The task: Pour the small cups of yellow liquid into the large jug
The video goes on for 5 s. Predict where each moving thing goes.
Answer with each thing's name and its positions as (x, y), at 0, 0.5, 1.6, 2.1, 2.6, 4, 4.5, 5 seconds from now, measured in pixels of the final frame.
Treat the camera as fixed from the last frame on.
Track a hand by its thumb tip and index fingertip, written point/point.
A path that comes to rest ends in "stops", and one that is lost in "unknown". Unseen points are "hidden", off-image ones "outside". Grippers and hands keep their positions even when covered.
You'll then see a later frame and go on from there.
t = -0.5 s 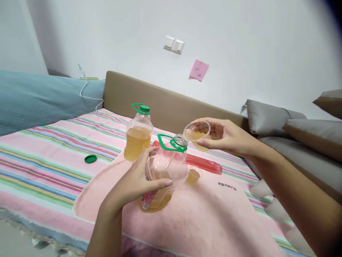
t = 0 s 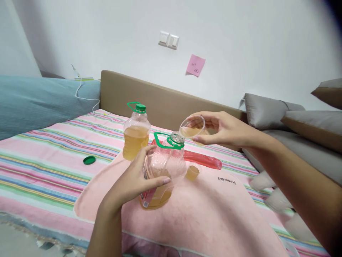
small clear plastic cup: (194, 129) (194, 128) (193, 126) (191, 123) (187, 122) (180, 120) (196, 126) (216, 160)
large open jug with green handle: (163, 171) (163, 171) (163, 171) (163, 171) (163, 171) (163, 171) (166, 170) (169, 168)
left hand: (170, 177)/(157, 147) (170, 177)/(157, 147) (170, 177)/(157, 147) (169, 178)/(157, 147) (170, 178)/(157, 147) (170, 176)/(157, 147) (170, 174)/(159, 147) (210, 178)/(194, 151)
right hand: (194, 141)/(184, 126) (194, 142)/(184, 126) (191, 140)/(186, 132) (190, 140)/(187, 130) (187, 141)/(188, 126) (183, 136)/(181, 126) (189, 135)/(189, 127) (217, 155)/(217, 149)

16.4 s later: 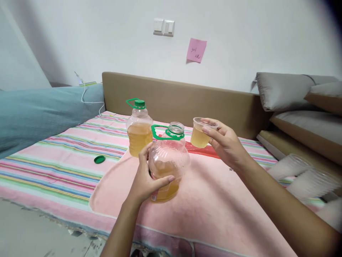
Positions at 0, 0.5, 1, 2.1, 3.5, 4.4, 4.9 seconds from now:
small clear plastic cup: (201, 133) (195, 129) (194, 128) (193, 122) (191, 118) (190, 116) (189, 113)
right hand: (202, 127)/(200, 121) (192, 126)/(193, 116) (187, 128)/(191, 115) (186, 130)/(186, 113) (187, 132)/(182, 113) (187, 130)/(182, 117) (186, 131)/(175, 111)

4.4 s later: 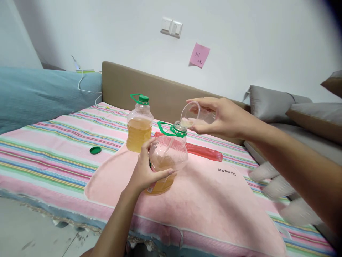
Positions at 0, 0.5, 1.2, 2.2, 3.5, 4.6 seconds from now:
small clear plastic cup: (194, 116) (194, 114) (186, 112) (182, 114) (209, 137) (238, 165)
left hand: (172, 170)/(155, 140) (172, 170)/(155, 140) (172, 170)/(155, 139) (172, 170)/(154, 140) (171, 168)/(153, 138) (242, 168)/(224, 159)
right hand: (191, 128)/(186, 117) (189, 129)/(181, 110) (187, 128)/(175, 113) (175, 128)/(171, 120) (215, 128)/(214, 128) (259, 177)/(249, 174)

